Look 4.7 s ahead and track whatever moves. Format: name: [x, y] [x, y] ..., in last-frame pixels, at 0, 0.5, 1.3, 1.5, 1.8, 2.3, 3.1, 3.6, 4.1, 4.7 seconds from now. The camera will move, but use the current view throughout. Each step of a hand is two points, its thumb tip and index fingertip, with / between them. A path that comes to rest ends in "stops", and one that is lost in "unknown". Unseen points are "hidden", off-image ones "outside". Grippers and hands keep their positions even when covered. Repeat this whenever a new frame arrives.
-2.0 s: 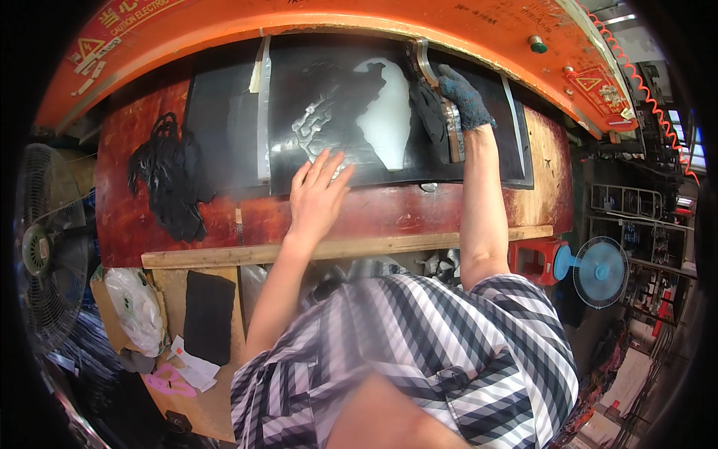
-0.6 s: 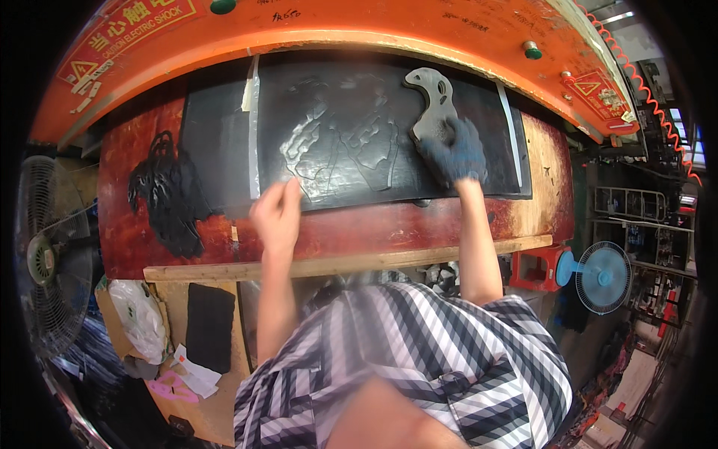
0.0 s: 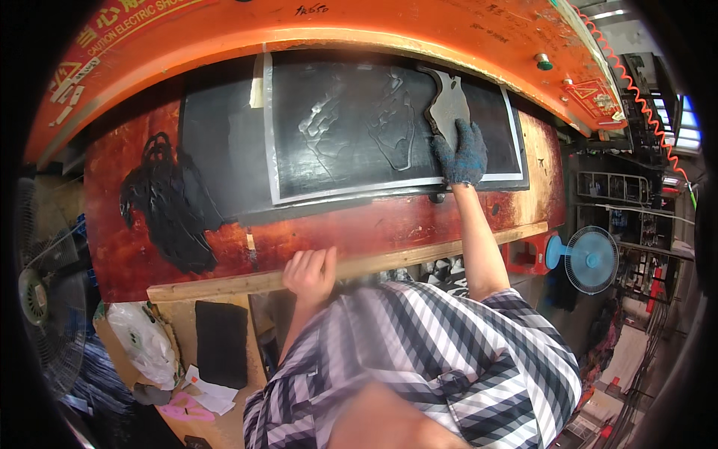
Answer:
curved metal cutting die: [448, 116] [454, 86] hidden hidden hidden hidden hidden hidden hidden [498, 120]
red sliding press table with wooden rail: [348, 230] [361, 174] [399, 87] [398, 87] [391, 91] [391, 131] [388, 215] [386, 226] stops
glossy black rubber sheet: [376, 126] [376, 126] [376, 126] [376, 126] [376, 126] [376, 126] [376, 126] [376, 126] [382, 108] [394, 132]
left hand: [331, 247]/[327, 257] [326, 187]/[321, 197] [337, 110]/[325, 93] [337, 109]/[326, 93] [333, 113]/[323, 100] [339, 169]/[330, 154] [356, 251]/[347, 241] [381, 202]/[380, 194] [405, 176]/[404, 147] [422, 179]/[419, 156]
right hand: [436, 138]/[460, 120] [469, 82]/[470, 79] [442, 110]/[446, 103] [441, 107]/[445, 102] [438, 113]/[441, 112] [432, 123]/[431, 118] [515, 201]/[516, 198] [496, 151]/[497, 152] [421, 98]/[445, 67] [488, 110]/[479, 96]

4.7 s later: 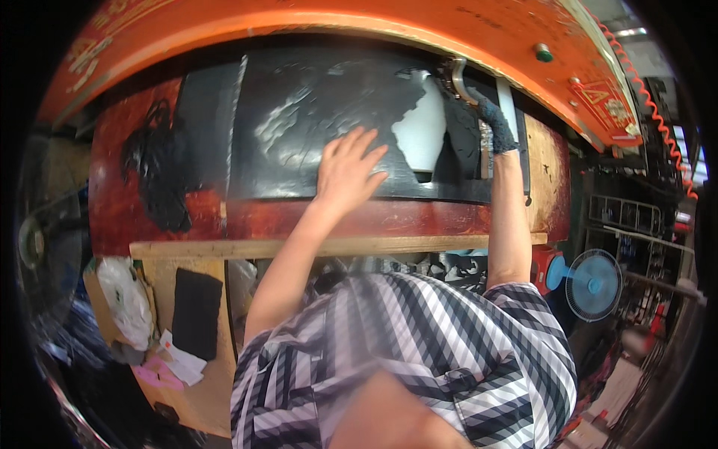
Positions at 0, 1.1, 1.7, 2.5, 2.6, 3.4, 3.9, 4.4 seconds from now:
curved metal cutting die: [471, 112] [520, 140] stops
glossy black rubber sheet: [365, 121] [346, 134] stops
black rubber cutout: [460, 135] [413, 134] [427, 127] [391, 116] [367, 119] [365, 134] [361, 145] [381, 143]
left hand: [384, 172]/[383, 148] [401, 159]/[403, 150] [392, 165]/[393, 159] [367, 137]/[368, 130] [337, 142]/[340, 135] [338, 145]/[346, 150] [326, 141]/[322, 151] [392, 138]/[384, 132]
right hand: [473, 103]/[468, 88] [436, 150]/[454, 115] [467, 116]/[463, 107] [473, 106]/[467, 98] [488, 99]/[483, 93] [382, 80]/[377, 72] [377, 109]/[374, 113] [401, 136]/[392, 130]

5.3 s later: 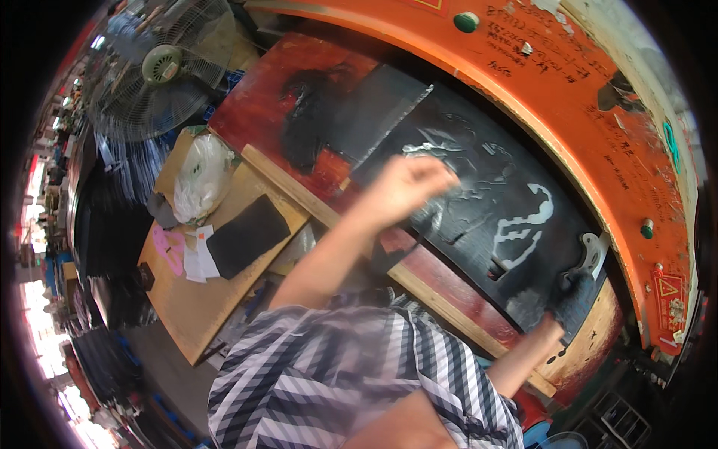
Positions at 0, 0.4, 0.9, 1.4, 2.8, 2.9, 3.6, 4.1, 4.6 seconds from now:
black rubber cutout: [409, 213] [325, 105] hidden hidden hidden hidden hidden hidden hidden
black rubber cutout: [473, 196] [473, 196] [484, 190] [504, 200] [484, 203] [487, 207] [500, 215] [482, 215] [463, 188]
left hand: [450, 177]/[449, 184] [311, 69]/[315, 74] [395, 127]/[398, 117] [506, 166]/[499, 183] [500, 188]/[506, 175] [501, 189]/[506, 175] [504, 183]/[509, 174] [472, 191]/[478, 191] [456, 178]/[460, 180]
right hand: [582, 276]/[579, 267] [557, 306]/[568, 307] [448, 238]/[480, 211] [502, 245]/[504, 235] [513, 196]/[518, 196] [512, 196]/[516, 195] [505, 188]/[510, 175] [484, 204]/[498, 185] [548, 194]/[543, 192]

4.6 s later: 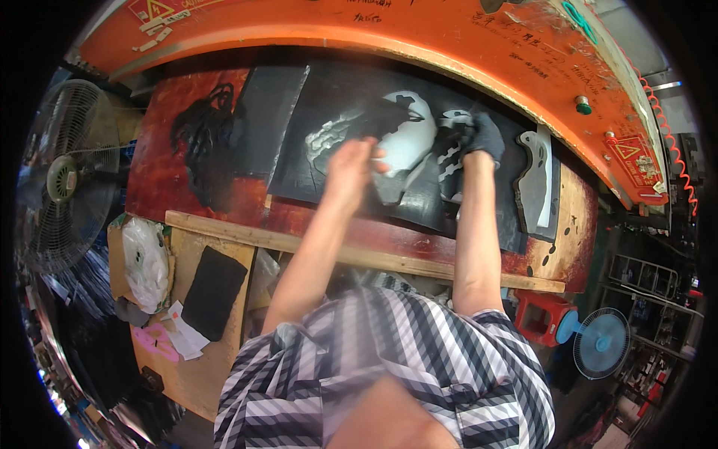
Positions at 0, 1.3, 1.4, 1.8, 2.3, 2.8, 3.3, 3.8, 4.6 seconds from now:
pile of black rubber cutouts: [209, 146] [223, 131] [222, 131] [221, 141] [223, 147] [222, 149] [214, 150] [219, 151] [220, 147]
black rubber cutout: [376, 152] [245, 144] [244, 144] [242, 151] hidden hidden hidden hidden hidden
left hand: [366, 145]/[372, 144] [226, 158]/[213, 152] [226, 158]/[212, 153] [217, 159]/[206, 161] [224, 156]/[224, 160] [211, 155]/[218, 154] [237, 176]/[229, 151] [210, 160]/[208, 149] [214, 163]/[202, 148]
right hand: [470, 115]/[465, 116] [259, 119]/[273, 111] [255, 120]/[269, 116] [255, 157]/[262, 154] [234, 144]/[227, 163] [231, 130]/[213, 157] [234, 123]/[217, 151] [243, 131]/[218, 158] [246, 146]/[231, 159]

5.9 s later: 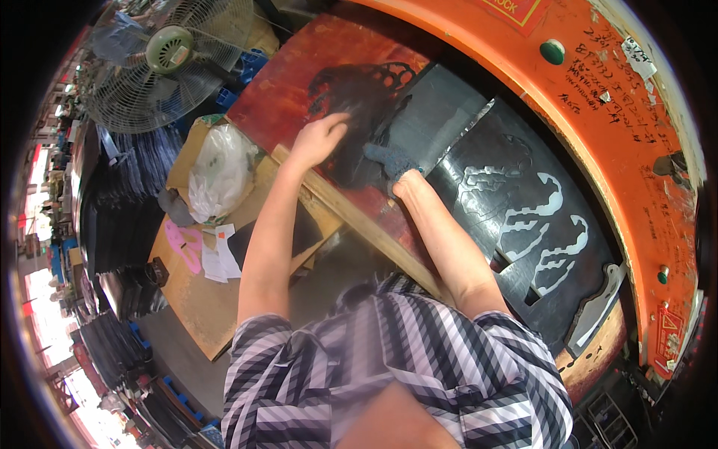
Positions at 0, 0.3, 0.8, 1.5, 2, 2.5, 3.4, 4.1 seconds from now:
pile of black rubber cutouts: [361, 118] [363, 121] [369, 121] [388, 131] [386, 126] [381, 130] [380, 118] [389, 118]
left hand: [345, 129]/[343, 115] [351, 127]/[350, 119] [340, 114]/[342, 106] [342, 117]/[350, 112] [367, 138]/[366, 119] [347, 126]/[356, 117] [365, 135]/[355, 104] [373, 146]/[365, 109]
right hand: [366, 147]/[360, 145] [372, 154]/[365, 145] [376, 157]/[369, 143] [400, 160]/[398, 145] [389, 159]/[389, 142] [387, 173]/[396, 151] [391, 142]/[390, 141] [393, 124]/[390, 123]

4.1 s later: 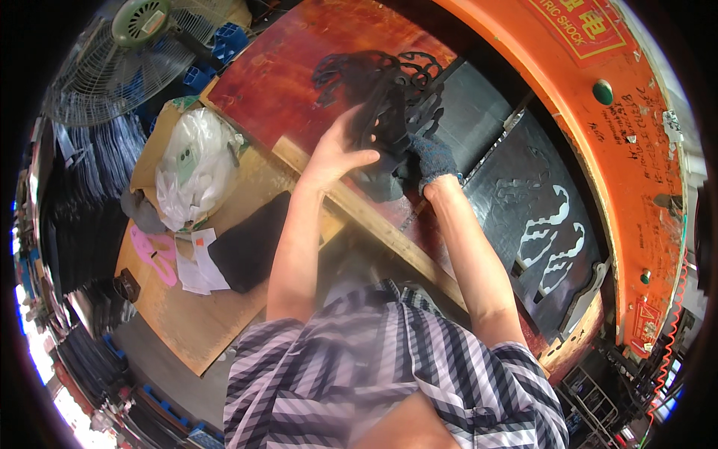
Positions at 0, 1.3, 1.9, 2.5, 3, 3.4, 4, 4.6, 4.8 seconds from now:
curved metal cutting die: [582, 300] [582, 300] [582, 300] [582, 300] [582, 300] [582, 300] [598, 315] [583, 318] [568, 344]
red sliding press table with wooden rail: [422, 226] [422, 226] [422, 226] [422, 226] [422, 226] [422, 226] [422, 226] [469, 298] [472, 305]
pile of black rubber cutouts: [387, 116] [388, 120] [417, 199] [181, 349] stops
left hand: [379, 159]/[367, 108] [368, 138]/[362, 111] [353, 190]/[394, 169] [164, 346]/[168, 318] [209, 334]/[209, 332] [219, 312]/[215, 306] [413, 332]/[416, 325] [464, 308]/[464, 305] [465, 307]/[467, 305]
right hand: [403, 130]/[397, 128] [394, 131]/[390, 129] [452, 169]/[430, 153] [188, 321]/[181, 305] [228, 310]/[231, 310] [352, 304]/[362, 285] [582, 304]/[596, 304] [591, 302]/[603, 297] [588, 333]/[594, 334]

